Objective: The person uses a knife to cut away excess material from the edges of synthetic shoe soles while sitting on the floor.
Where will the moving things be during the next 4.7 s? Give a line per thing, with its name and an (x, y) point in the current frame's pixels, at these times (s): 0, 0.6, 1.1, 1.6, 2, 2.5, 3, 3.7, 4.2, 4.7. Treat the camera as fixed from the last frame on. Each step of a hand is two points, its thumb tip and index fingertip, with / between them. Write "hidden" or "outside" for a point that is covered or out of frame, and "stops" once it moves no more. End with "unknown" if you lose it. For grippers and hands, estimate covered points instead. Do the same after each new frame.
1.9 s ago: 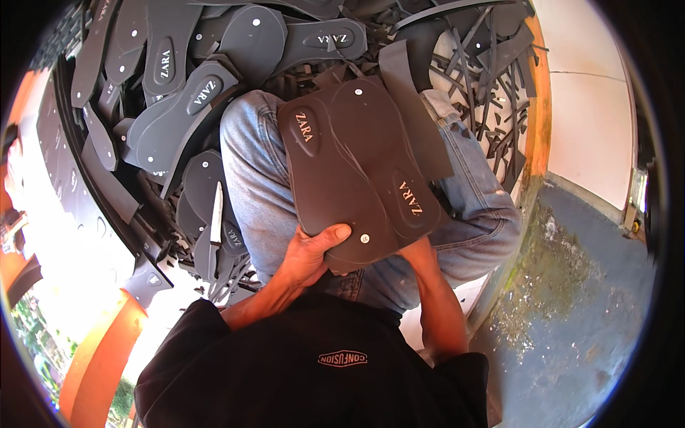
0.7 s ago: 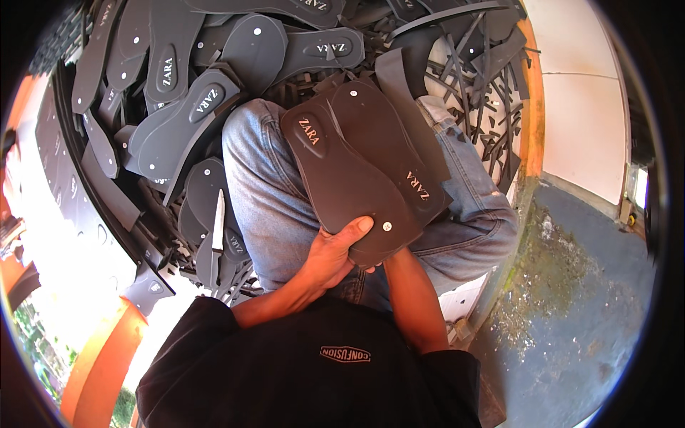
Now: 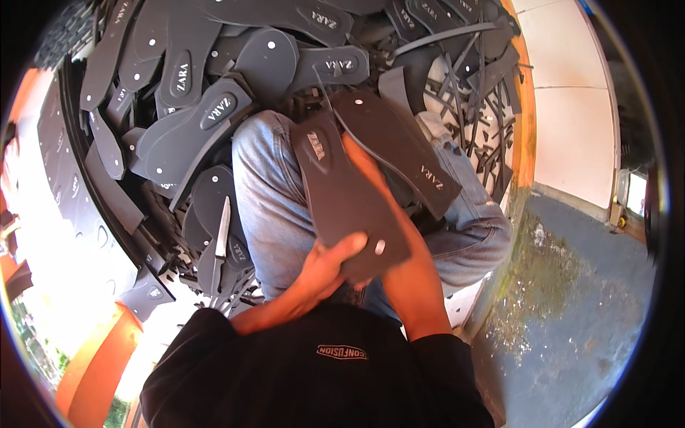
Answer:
black ZARA shoe sole: (346, 198) (294, 198) (321, 265) (339, 269) (357, 257) (374, 183) (359, 201) (340, 242) (342, 276) (343, 250)
short dark-handled knife: (324, 94) (418, 198) (380, 248) (383, 225) (439, 156) (461, 233) (422, 231) (406, 249) (388, 245) (412, 197)
left hand: (358, 240)/(368, 240) (201, 177)/(231, 161) (323, 198)/(328, 203) (355, 218)/(352, 218) (346, 189)/(356, 193) (407, 215)/(411, 213) (391, 236)/(391, 233) (308, 155)/(311, 166) (364, 202)/(355, 214) (299, 153)/(304, 156)
right hand: (331, 149)/(336, 135) (379, 231)/(381, 227) (374, 254)/(385, 260) (373, 228)/(383, 231) (412, 183)/(407, 189) (436, 231)/(433, 247) (416, 240)/(422, 255) (381, 270)/(386, 279) (379, 249)/(390, 264) (400, 208)/(403, 221)

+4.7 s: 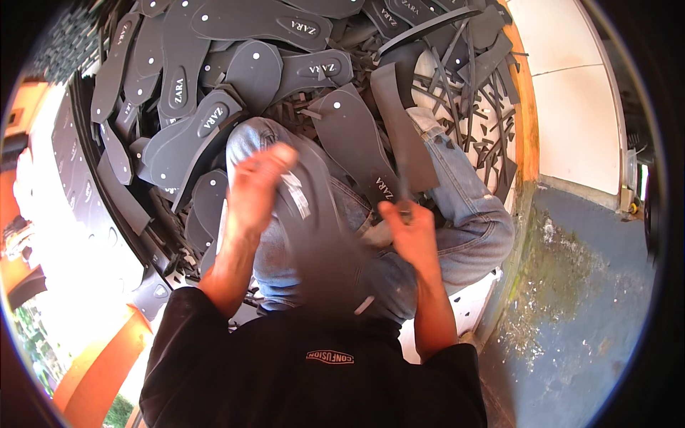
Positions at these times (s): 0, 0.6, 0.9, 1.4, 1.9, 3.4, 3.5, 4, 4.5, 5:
black ZARA shoe sole: (326, 244) (353, 171) (349, 178) (326, 187) (329, 168) hidden hidden hidden hidden hidden
black ZARA shoe sole: (358, 144) (358, 144) (358, 144) (358, 144) (358, 144) (357, 135) (350, 138) (337, 257) (350, 266) (393, 136)
short dark-handled knife: (404, 193) (425, 243) (414, 255) (434, 217) (462, 229) (447, 208) (447, 210) (388, 250) (394, 206) (488, 203)
left hand: (280, 150)/(287, 154) (391, 218)/(390, 210) (389, 226)/(387, 218) (372, 262)/(378, 238) (366, 246)/(368, 224) (323, 88)/(321, 80) (328, 96)/(325, 87) (351, 193)/(342, 196) (369, 216)/(357, 215) (388, 206)/(392, 178)
right hand: (391, 204)/(396, 218) (412, 250)/(419, 268) (405, 259)/(409, 273) (409, 231)/(403, 241) (415, 237)/(411, 240) (415, 223)/(415, 217) (414, 226)/(413, 220) (386, 261)/(387, 252) (382, 216)/(381, 207) (446, 205)/(444, 209)

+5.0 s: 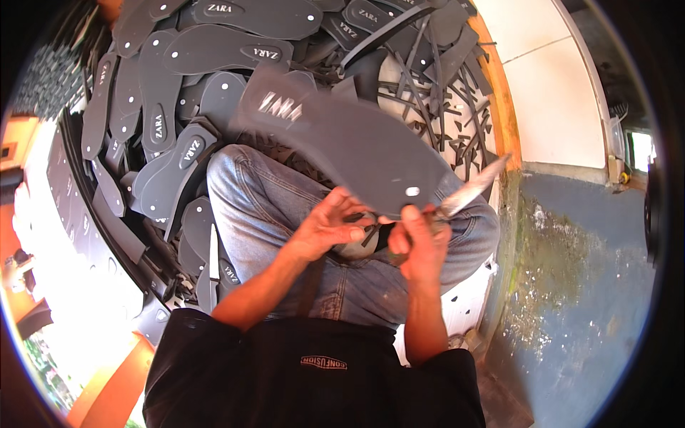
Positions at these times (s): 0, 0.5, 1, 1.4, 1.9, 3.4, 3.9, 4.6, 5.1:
black ZARA shoe sole: (348, 148) (332, 186) (312, 190) (315, 205) (309, 241) (307, 198) (309, 208) hidden hidden
short dark-handled knife: (458, 199) (403, 251) (390, 230) (387, 238) (383, 248) (413, 238) (399, 260) (389, 220) (371, 195)
left hand: (357, 216)/(360, 188) (353, 214)/(358, 208) (336, 219)/(344, 217) (334, 239)/(340, 236) (261, 169)/(270, 176) (350, 217)/(352, 205) (351, 234)/(352, 224) (169, 65)/(177, 55) (225, 296)/(211, 291)
right hand: (414, 207)/(414, 211) (394, 254)/(403, 271) (382, 238)/(389, 244) (367, 221)/(371, 215) (359, 273)/(367, 281) (393, 243)/(398, 260) (390, 264)/(397, 274) (378, 230)/(388, 242) (362, 212)/(370, 214)

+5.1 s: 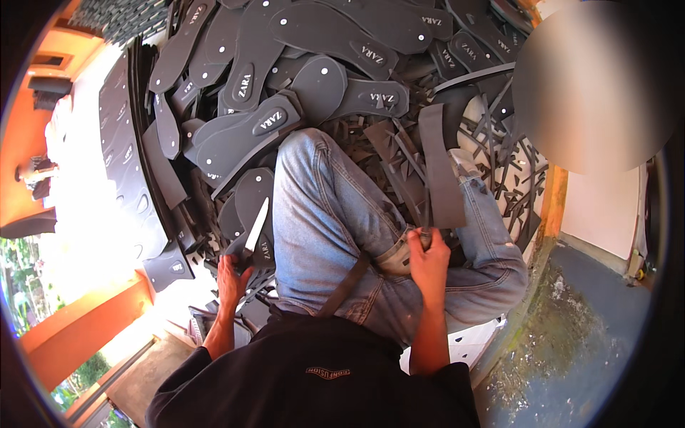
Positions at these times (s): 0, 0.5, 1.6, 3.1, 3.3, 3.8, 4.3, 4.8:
short dark-handled knife: (426, 219) (383, 209) (426, 223) (440, 218) (443, 204) (434, 206) (442, 207) (444, 212)
long dark-handled knife: (253, 238) (300, 206) (346, 179) (362, 166) (370, 171) (370, 165) (373, 169) (365, 162)
left hand: (248, 268)/(235, 259) (278, 242)/(282, 249) (341, 209)/(337, 196) (342, 200)/(337, 189) (350, 204)/(350, 196) (346, 203)/(348, 196) (352, 208)/(351, 198) (292, 179)/(288, 166)
right hand: (414, 232)/(419, 236) (385, 238)/(381, 237) (420, 230)/(406, 239) (435, 229)/(423, 235) (439, 221)/(433, 225) (428, 219)/(424, 223) (430, 225)/(426, 229) (435, 231)/(432, 234)

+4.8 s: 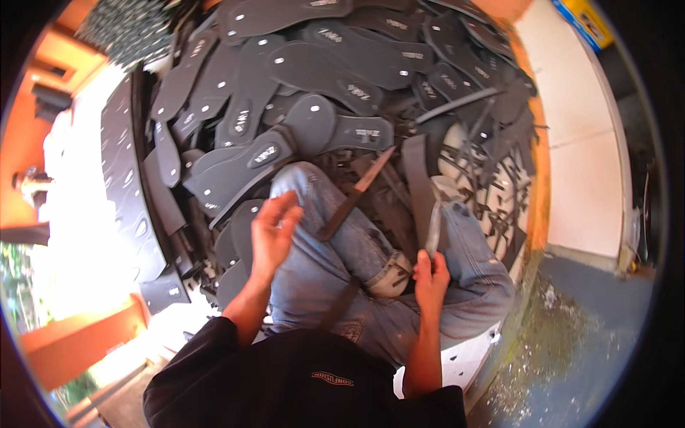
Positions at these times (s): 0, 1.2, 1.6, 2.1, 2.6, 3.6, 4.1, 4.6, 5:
short dark-handled knife: (432, 238) (422, 241) (389, 219) (391, 223) (512, 202) hidden hidden hidden hidden
long dark-handled knife: (356, 193) (356, 193) (356, 193) (382, 200) (498, 202) (556, 286) (427, 276) (409, 284) (407, 285)
black sheet of embossed ZARA soles: (126, 182) (133, 179) (139, 170) (158, 161) (285, 180) (387, 176) (409, 194) (419, 207) (419, 207)
left hand: (290, 209)/(287, 196) (144, 238)/(134, 251) (134, 219)/(145, 213) (173, 210)/(180, 192) (377, 229)/(384, 225) (410, 245)/(405, 224) (386, 229)/(386, 236) (403, 232)/(399, 256) (405, 236)/(401, 259)
right hand: (425, 255)/(422, 258) (413, 263)/(418, 263) (373, 235)/(385, 239) (371, 246)/(380, 242) (499, 213)/(507, 216) (543, 273)/(535, 271) (402, 293)/(404, 291) (394, 300)/(397, 294) (394, 302)/(397, 298)

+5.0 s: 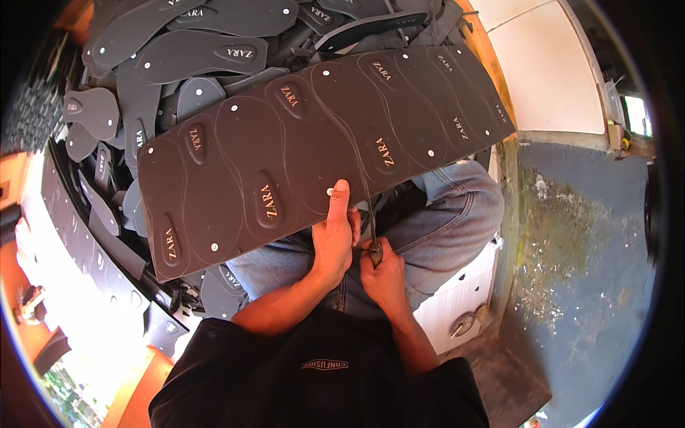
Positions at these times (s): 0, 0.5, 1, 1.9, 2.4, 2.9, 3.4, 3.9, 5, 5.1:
long dark-handled knife: (372, 230) (364, 216) (356, 192) (314, 114) (292, 75) (321, 100) (457, 171) (454, 187) (413, 178) (412, 181)
black sheet of embossed ZARA soles: (326, 148) (324, 149) (323, 145) (317, 140) (229, 179) (213, 211) (128, 254) (131, 295) stops
left hand: (341, 181)/(349, 207) (340, 180)/(347, 206) (337, 178)/(343, 202) (333, 177)/(337, 202) (324, 207)/(329, 227) (289, 267)/(294, 258) (210, 301)/(220, 291) (293, 179)/(301, 182) (303, 92)/(299, 101) (304, 92)/(299, 102)
right hand: (368, 251)/(369, 246) (355, 231)/(358, 231) (337, 202)/(348, 201) (339, 155)/(344, 136) (325, 121)/(332, 111) (293, 128)/(287, 143) (426, 179)/(418, 181) (422, 198)/(415, 201) (388, 186)/(387, 193) (388, 186)/(387, 193)

